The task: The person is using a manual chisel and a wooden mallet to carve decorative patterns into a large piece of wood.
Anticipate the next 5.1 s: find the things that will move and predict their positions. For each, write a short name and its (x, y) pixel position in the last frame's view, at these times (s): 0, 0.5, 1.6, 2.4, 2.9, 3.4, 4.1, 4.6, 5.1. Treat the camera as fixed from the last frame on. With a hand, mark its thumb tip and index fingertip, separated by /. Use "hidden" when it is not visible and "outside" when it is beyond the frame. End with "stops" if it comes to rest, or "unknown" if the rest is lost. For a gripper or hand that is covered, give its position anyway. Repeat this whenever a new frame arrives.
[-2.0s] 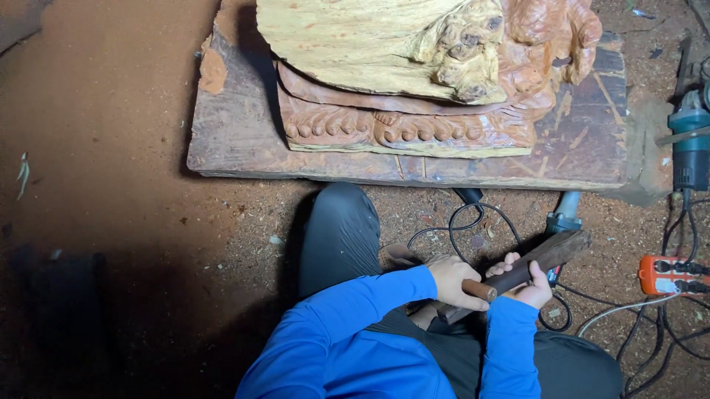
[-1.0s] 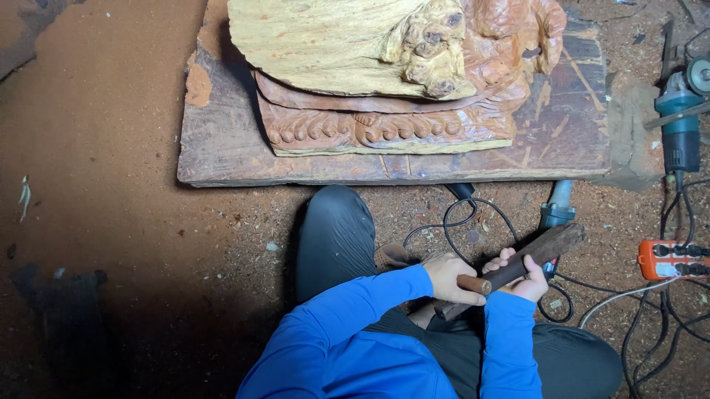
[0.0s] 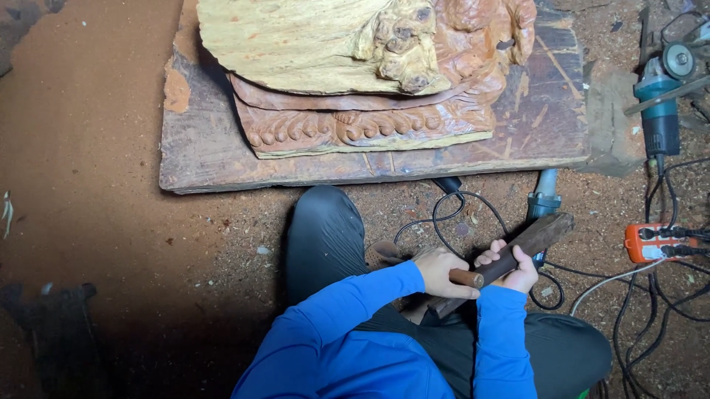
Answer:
wood-handled chisel: (454, 275) (527, 227) (527, 187) (523, 177) (513, 175) (526, 188) (530, 182) (527, 190) (517, 183)
wooden club mallet: (508, 258) (534, 270) (575, 264) (563, 255) (552, 255) (615, 299) (613, 305) (569, 266) (615, 320)
left hand: (475, 295)/(455, 287) (569, 249)/(564, 242) (553, 208)/(563, 193) (555, 201)/(559, 185) (535, 202)/(548, 183) (553, 212)/(561, 200) (557, 207)/(560, 194) (554, 212)/(560, 202) (534, 209)/(546, 197)
right hand: (517, 246)/(505, 240) (533, 255)/(520, 249) (537, 261)/(552, 260) (524, 260)/(536, 255) (508, 262)/(527, 258) (565, 278)/(576, 280) (558, 267)/(573, 276) (522, 268)/(545, 263) (558, 290)/(584, 285)

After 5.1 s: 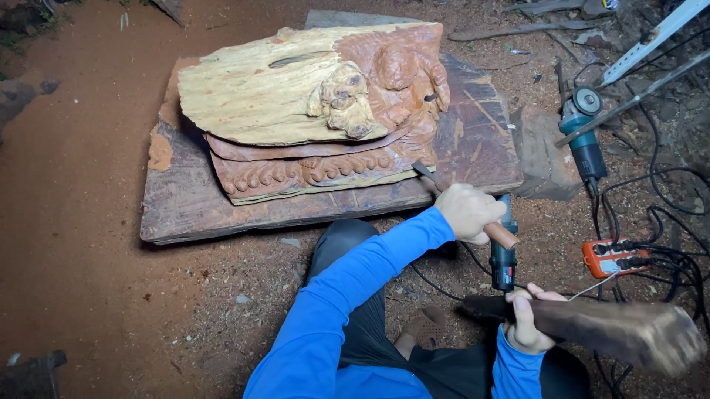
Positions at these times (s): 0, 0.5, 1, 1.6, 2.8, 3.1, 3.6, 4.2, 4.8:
wood-handled chisel: (465, 205) (464, 205) (468, 215) (474, 206) (473, 199) (473, 198) (467, 200) (476, 188) (465, 199)
wooden club mallet: (577, 323) (513, 272) (541, 293) (560, 299) (528, 273) (534, 277) (511, 270) (566, 256) (544, 267)
left hand: (484, 227)/(490, 214) (485, 227)/(489, 215) (487, 245)/(493, 231) (495, 227)/(498, 212) (497, 216)/(496, 207) (495, 217)/(499, 205) (490, 223)/(494, 209) (498, 207)/(502, 187) (499, 226)/(494, 203)
right hand: (522, 301)/(544, 293) (477, 282)/(493, 280) (496, 289)/(504, 288) (505, 280)/(518, 278) (493, 278)/(514, 275) (490, 281)/(501, 279) (474, 281)/(490, 275) (525, 268)/(546, 260) (499, 277)/(523, 268)

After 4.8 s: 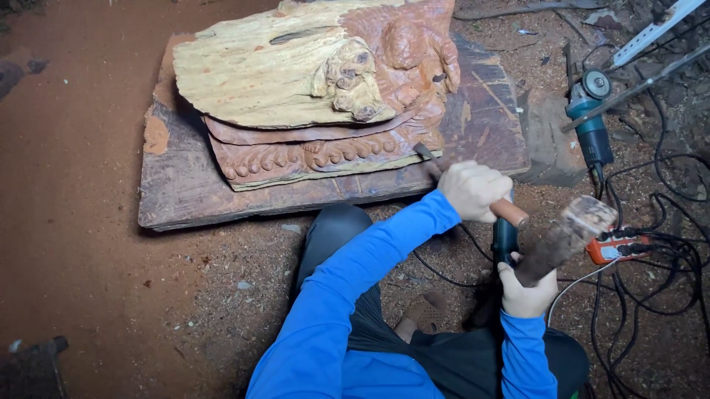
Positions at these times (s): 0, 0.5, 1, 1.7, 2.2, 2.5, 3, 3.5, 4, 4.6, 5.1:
wood-handled chisel: (470, 184) (448, 59) (455, 67) (468, 87) (499, 188) (492, 164) (481, 182) (477, 185) (472, 181) (468, 192) (467, 184)
wooden club mallet: (548, 253) (524, 269) (526, 273) (660, 151) (655, 177) (627, 256) (545, 261) (523, 277) (519, 275) (557, 306) (502, 259)
left hand: (504, 212)/(501, 188) (483, 29)/(471, 53) (485, 47)/(477, 53) (492, 81)/(498, 53) (552, 178)/(533, 183) (534, 166)/(530, 160) (519, 184)/(515, 183) (516, 187)/(509, 185) (488, 205)/(491, 194) (489, 219)/(494, 205) (495, 204)/(494, 197)
right hand: (502, 262)/(527, 254) (498, 276)/(512, 259) (498, 284)/(510, 267) (605, 168)/(660, 122) (617, 190)/(660, 149) (594, 257)/(619, 235) (510, 266)/(517, 260) (488, 272)/(493, 271) (488, 265)/(489, 265) (501, 314)/(515, 301) (465, 264)/(482, 265)

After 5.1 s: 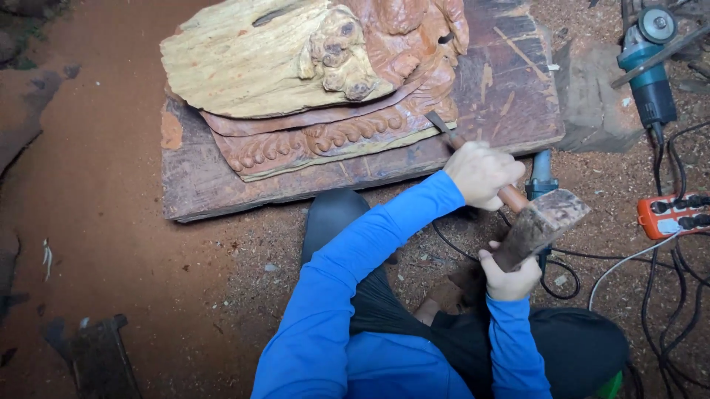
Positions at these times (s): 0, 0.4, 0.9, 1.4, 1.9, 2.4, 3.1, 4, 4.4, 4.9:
wood-handled chisel: (478, 162) (482, 161) (475, 168) (499, 160) (494, 154) (488, 153) (479, 150) (474, 87) (473, 90) (456, 197)
wooden club mallet: (524, 242) (521, 244) (539, 265) (524, 250) (532, 261) (530, 261) (559, 260) (564, 120) (547, 147) (584, 306)
left hand: (512, 183)/(509, 176) (520, 184)/(516, 173) (523, 185)/(507, 183) (523, 193)/(531, 180) (543, 174)/(532, 157) (542, 167)/(523, 162) (532, 158)/(515, 159) (499, 76)/(483, 88) (497, 80)/(479, 94) (484, 230)/(490, 218)
right hand: (483, 247)/(501, 247) (482, 253)/(492, 251) (487, 254)/(505, 260) (482, 252)/(498, 250) (487, 260)/(500, 260) (486, 262)/(497, 261) (506, 254)/(525, 254) (574, 168)/(611, 146) (544, 193)/(574, 177) (536, 331)/(575, 300)

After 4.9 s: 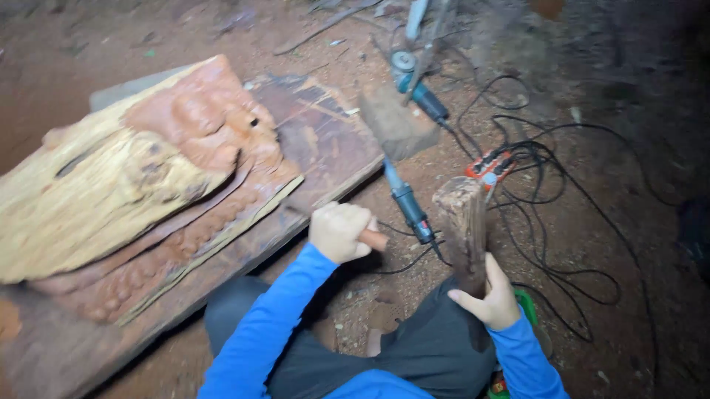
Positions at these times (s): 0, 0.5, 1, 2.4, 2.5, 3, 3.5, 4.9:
wood-handled chisel: (336, 225) (344, 204) (335, 201) (352, 211) (346, 203) (333, 198) (343, 195) (331, 188)
wooden club mallet: (469, 255) (476, 240) (412, 234) (438, 238) (446, 235) (465, 231) (425, 234) (409, 225)
left hand: (371, 239)/(368, 227) (376, 215)/(373, 203) (372, 205)/(362, 200) (380, 199)/(383, 193) (377, 199)/(378, 190) (363, 193)/(356, 187) (372, 205)/(365, 190) (369, 193)/(359, 182)
right hand: (454, 295)/(462, 255) (455, 275)/(453, 254) (390, 271)/(397, 264) (406, 266)/(412, 255) (413, 265)/(418, 251) (420, 258)/(429, 237) (396, 259)/(410, 250) (391, 254)/(403, 235)

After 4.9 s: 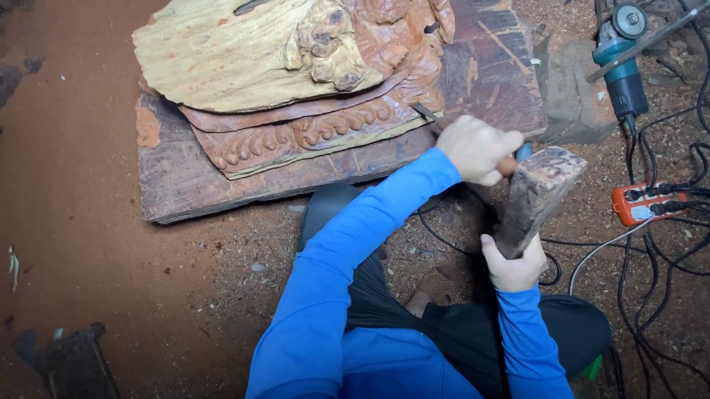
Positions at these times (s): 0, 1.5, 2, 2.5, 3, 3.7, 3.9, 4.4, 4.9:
wood-handled chisel: (466, 140) (493, 117) (488, 120) (477, 172) (503, 115) (490, 80) (488, 83) (487, 92) (486, 100)
wooden club mallet: (524, 217) (571, 179) (581, 201) (564, 203) (633, 182) (638, 139) (619, 119) (588, 143) (609, 174)
left hand: (504, 164)/(502, 147) (531, 121)/(541, 107) (525, 134)/(539, 110) (526, 193)/(534, 160) (569, 129)/(562, 101) (554, 76)/(543, 49) (551, 81)/(542, 55) (547, 91)/(532, 71) (528, 106)/(519, 85)
right hand: (485, 236)/(510, 224) (529, 200)/(533, 190) (542, 202)/(564, 192) (522, 215)/(553, 193) (591, 200)/(622, 174) (616, 128)/(624, 126) (591, 148)/(608, 125) (561, 169)/(571, 155) (579, 165)/(594, 164)

